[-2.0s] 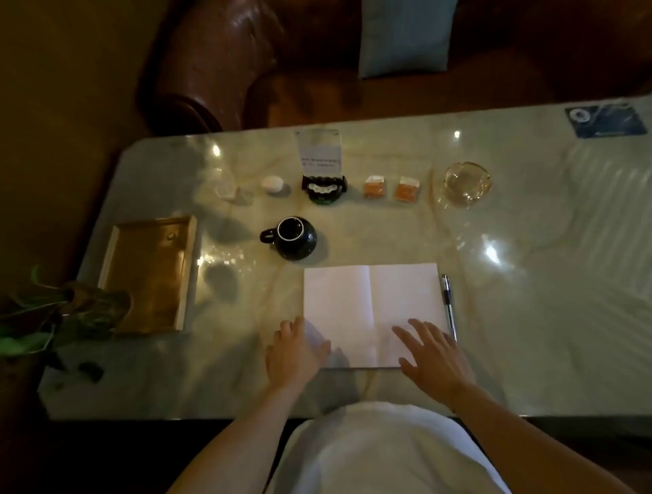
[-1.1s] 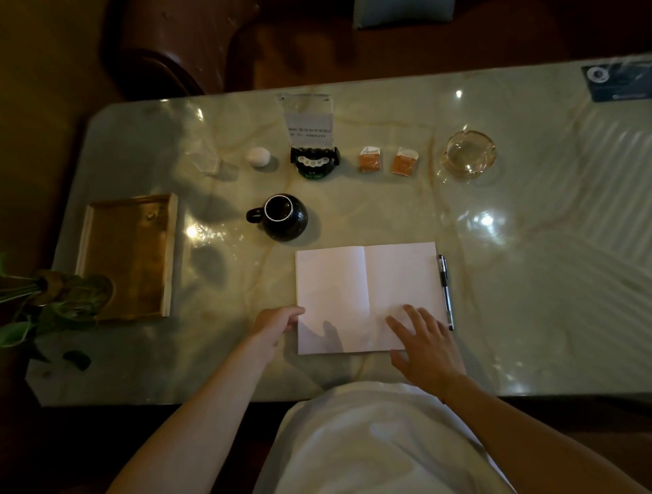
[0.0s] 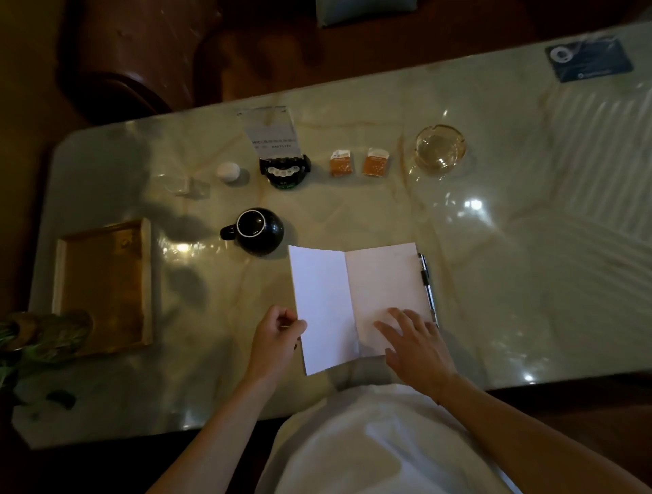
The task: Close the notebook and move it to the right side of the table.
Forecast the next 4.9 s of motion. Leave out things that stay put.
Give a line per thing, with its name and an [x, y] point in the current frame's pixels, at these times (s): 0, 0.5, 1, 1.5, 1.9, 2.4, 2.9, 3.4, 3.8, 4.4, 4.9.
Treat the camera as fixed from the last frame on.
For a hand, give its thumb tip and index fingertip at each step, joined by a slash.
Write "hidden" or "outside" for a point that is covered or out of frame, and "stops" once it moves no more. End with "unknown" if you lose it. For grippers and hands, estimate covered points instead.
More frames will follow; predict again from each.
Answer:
red and white notebook: [357, 307] [381, 300] [379, 298] [387, 296] [389, 296] [395, 295] [388, 299] [386, 300] [388, 301] [389, 304] [396, 316]
black pen: [428, 288] [431, 284] [375, 269] [352, 268] [352, 242] [352, 242] [352, 242] [352, 242] [352, 242] [364, 237] [372, 242]
left hand: [304, 322]/[296, 324] [354, 318]/[344, 317] [358, 317]/[349, 317] [366, 316]/[360, 312] [379, 315]/[374, 311] [418, 309]/[404, 300] [430, 304]/[408, 297] [408, 308]/[399, 300] [379, 316]/[354, 301] [374, 312]/[364, 300] [374, 330]/[369, 312]
right hand: [387, 351]/[379, 323] [435, 301]/[439, 292] [381, 289]/[379, 273] [356, 279]/[359, 272] [379, 298]/[376, 278] [437, 340]/[436, 298] [441, 340]/[441, 293] [418, 325]/[425, 285] [419, 329]/[427, 285] [415, 336]/[427, 296] [422, 329]/[426, 311]

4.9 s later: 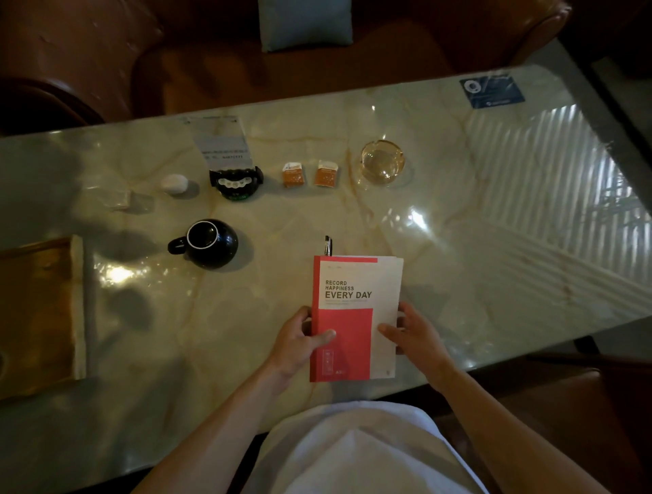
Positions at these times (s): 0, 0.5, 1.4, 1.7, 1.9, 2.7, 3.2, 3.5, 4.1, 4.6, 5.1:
red and white notebook: [356, 317] [383, 308] [520, 279] [527, 276] [527, 275] [594, 229] [637, 202] [624, 187] [580, 156] [566, 138] [572, 134]
black pen: [328, 245] [345, 231] [475, 208] [488, 204] [489, 204] [543, 170] [587, 150] [578, 139] [542, 119] [531, 105] [540, 100]
left hand: [336, 330]/[330, 313] [359, 319]/[355, 308] [510, 290]/[505, 278] [515, 282]/[503, 265] [513, 281]/[503, 265] [592, 236]/[582, 222] [639, 207]/[626, 196] [626, 190]/[609, 182] [579, 157]/[571, 150] [564, 136]/[552, 132] [588, 160]/[559, 138]
right hand: [380, 325]/[383, 307] [414, 313]/[417, 298] [561, 281]/[562, 267] [568, 281]/[569, 266] [564, 280]/[570, 266] [626, 227]/[638, 208] outside outside [606, 151]/[601, 141] [596, 131]/[595, 118] [601, 154]/[598, 132]

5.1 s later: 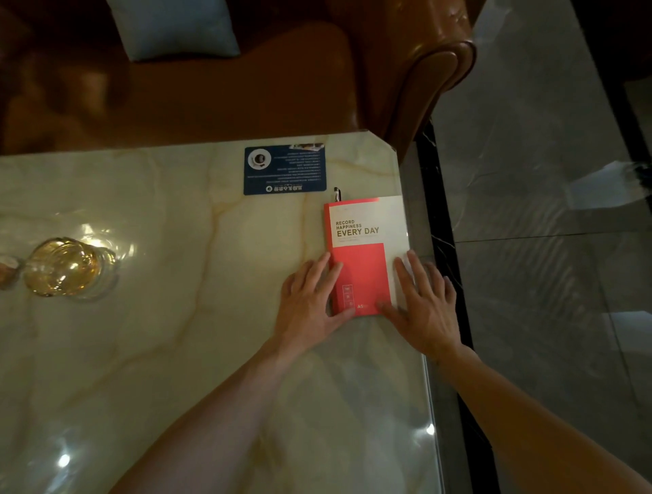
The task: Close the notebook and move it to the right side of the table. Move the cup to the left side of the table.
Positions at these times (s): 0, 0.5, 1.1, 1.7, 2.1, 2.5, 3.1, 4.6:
left hand: [354, 309]/[335, 262] [350, 299]/[332, 249] [323, 356]/[310, 323] [213, 420]/[196, 368] [76, 455]/[74, 385] outside/[3, 402] outside outside
right hand: [380, 302]/[401, 260] [375, 290]/[398, 248] [370, 346]/[379, 322] [294, 410]/[300, 368] [154, 440]/[174, 383] [51, 466]/[85, 407] outside outside

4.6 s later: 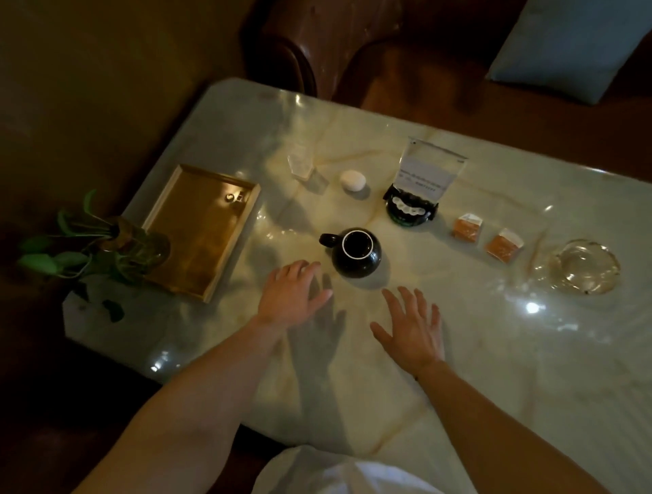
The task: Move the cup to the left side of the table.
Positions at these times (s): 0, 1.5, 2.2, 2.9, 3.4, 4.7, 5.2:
black cup with white interior: [356, 253] [354, 254] [330, 258] [327, 266] [321, 263] [307, 281] [212, 329]
left hand: [329, 288]/[316, 263] [318, 252]/[323, 242] [303, 236]/[310, 232] [286, 255]/[296, 262] [281, 253]/[288, 262] [269, 289]/[263, 299] [181, 330]/[179, 335]
right hand: [373, 321]/[387, 290] [303, 346]/[318, 312] [305, 342]/[318, 308] stops

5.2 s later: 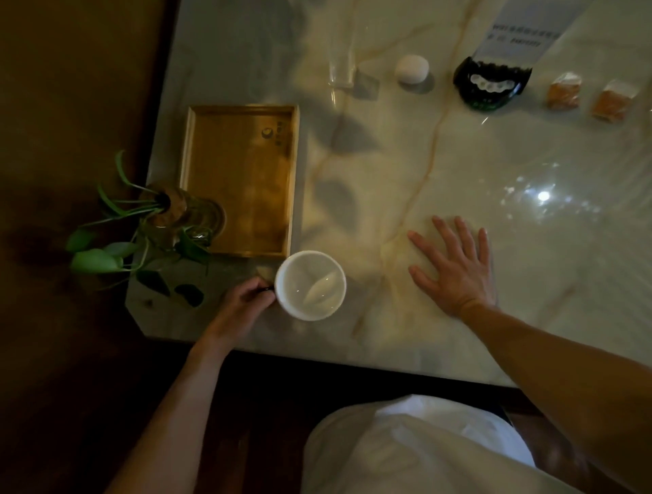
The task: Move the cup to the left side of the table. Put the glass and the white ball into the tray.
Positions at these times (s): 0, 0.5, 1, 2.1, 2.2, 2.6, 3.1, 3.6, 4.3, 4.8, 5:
black cup with white interior: [310, 285] [274, 286] [270, 285] [275, 282] stops
small clear glass: [342, 63] [342, 63] [342, 63] [342, 63] [342, 63] [342, 63] [342, 63] [342, 63] [343, 67] [341, 83] [340, 94]
white ball: [412, 69] [412, 69] [412, 69] [412, 69] [412, 69] [412, 69] [412, 69] [412, 69] [402, 82] [408, 106] [411, 117]
left hand: [278, 294]/[282, 299] [240, 290]/[238, 294] [231, 284]/[233, 276] [397, 289]/[382, 264] [399, 271]/[381, 248] [392, 195]/[375, 159] [322, 114]/[312, 64] [331, 95]/[325, 51] [345, 83]/[339, 66] [347, 99]/[327, 89] [350, 107]/[328, 99]
right hand: [413, 266]/[415, 231] [414, 266]/[415, 230] [414, 266]/[416, 231] [452, 266]/[442, 246] [464, 256]/[453, 237] [480, 189]/[472, 168] [412, 108]/[417, 69] [398, 85]/[403, 43] [403, 92]/[407, 58] [401, 120]/[409, 90] [404, 132]/[408, 99]

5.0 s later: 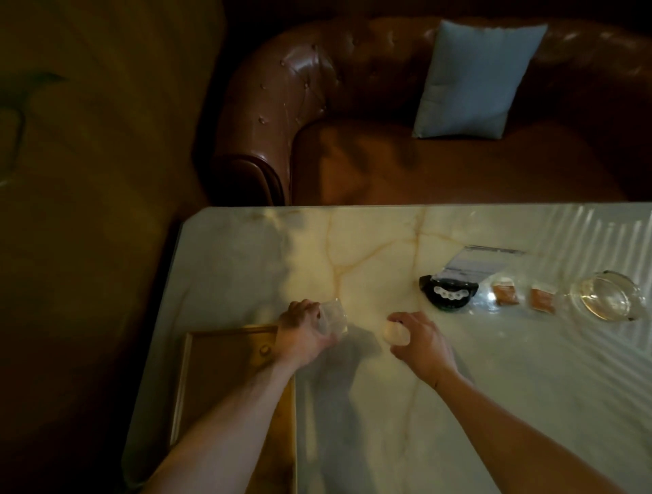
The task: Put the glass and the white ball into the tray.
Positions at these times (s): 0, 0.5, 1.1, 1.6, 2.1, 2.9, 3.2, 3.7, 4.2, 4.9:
small clear glass: [332, 318] [330, 375] [277, 394] [186, 349] [180, 365] [197, 354] [195, 350] [194, 348] [195, 346] [199, 345]
white ball: [396, 333] [410, 383] [363, 410] [274, 385] [242, 371] [227, 353] [223, 350] [220, 346] [217, 346] [216, 354]
left hand: [343, 330]/[320, 316] [348, 403]/[316, 369] [292, 416]/[263, 366] [198, 369]/[186, 328] [200, 380]/[190, 353] [205, 367]/[200, 343] [203, 363]/[198, 341] [201, 362]/[197, 337] [200, 364]/[193, 334] [179, 395]/[171, 375]
right hand: [393, 348]/[390, 317] [409, 406]/[401, 363] [357, 428]/[351, 387] [273, 398]/[273, 360] [243, 378]/[241, 346] [238, 366]/[233, 342] [236, 363]/[232, 339] [231, 359]/[231, 336] [229, 360]/[228, 332] [243, 392]/[257, 364]

